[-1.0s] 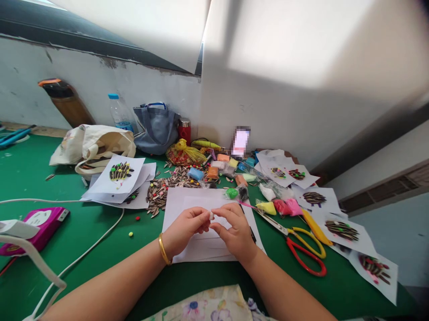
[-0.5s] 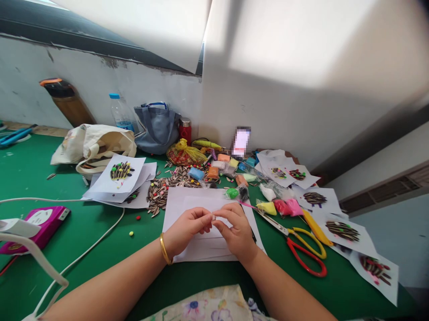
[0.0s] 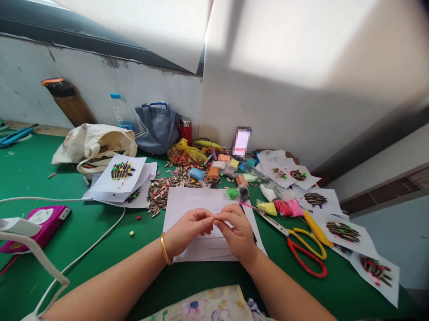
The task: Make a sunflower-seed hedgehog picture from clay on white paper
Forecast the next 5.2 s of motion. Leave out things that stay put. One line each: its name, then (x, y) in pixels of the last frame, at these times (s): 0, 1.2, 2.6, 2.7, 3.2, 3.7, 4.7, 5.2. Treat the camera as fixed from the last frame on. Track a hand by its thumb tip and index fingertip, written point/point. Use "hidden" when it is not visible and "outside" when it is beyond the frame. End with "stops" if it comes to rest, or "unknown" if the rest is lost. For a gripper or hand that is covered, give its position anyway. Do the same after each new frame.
left hand: (216, 219)/(214, 226) (215, 218)/(214, 224) (215, 216)/(217, 219) (217, 220)/(217, 220) (214, 218)/(212, 216) (213, 213)/(212, 217) (217, 222)/(214, 228) (215, 217)/(212, 224)

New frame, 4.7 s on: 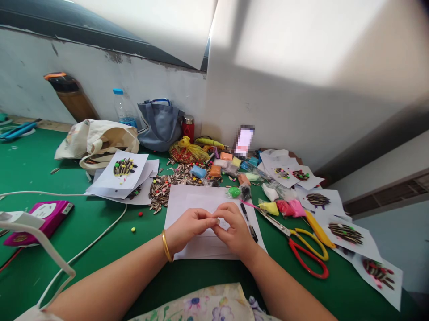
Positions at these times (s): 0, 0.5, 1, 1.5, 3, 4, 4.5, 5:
left hand: (219, 220)/(215, 226) (217, 215)/(214, 222) (216, 214)/(214, 221) (217, 215)/(214, 217) (218, 218)/(215, 224) stops
right hand: (213, 223)/(210, 219) (215, 221)/(212, 213) (217, 219)/(214, 211) (220, 215)/(216, 211) (214, 223)/(213, 217) (220, 216)/(221, 221) (222, 215)/(218, 215) (220, 216)/(218, 218)

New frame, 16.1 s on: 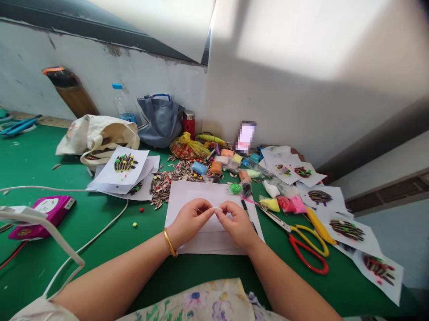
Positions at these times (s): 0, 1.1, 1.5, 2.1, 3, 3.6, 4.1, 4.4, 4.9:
right hand: (217, 211)/(218, 215) (214, 217)/(212, 212) stops

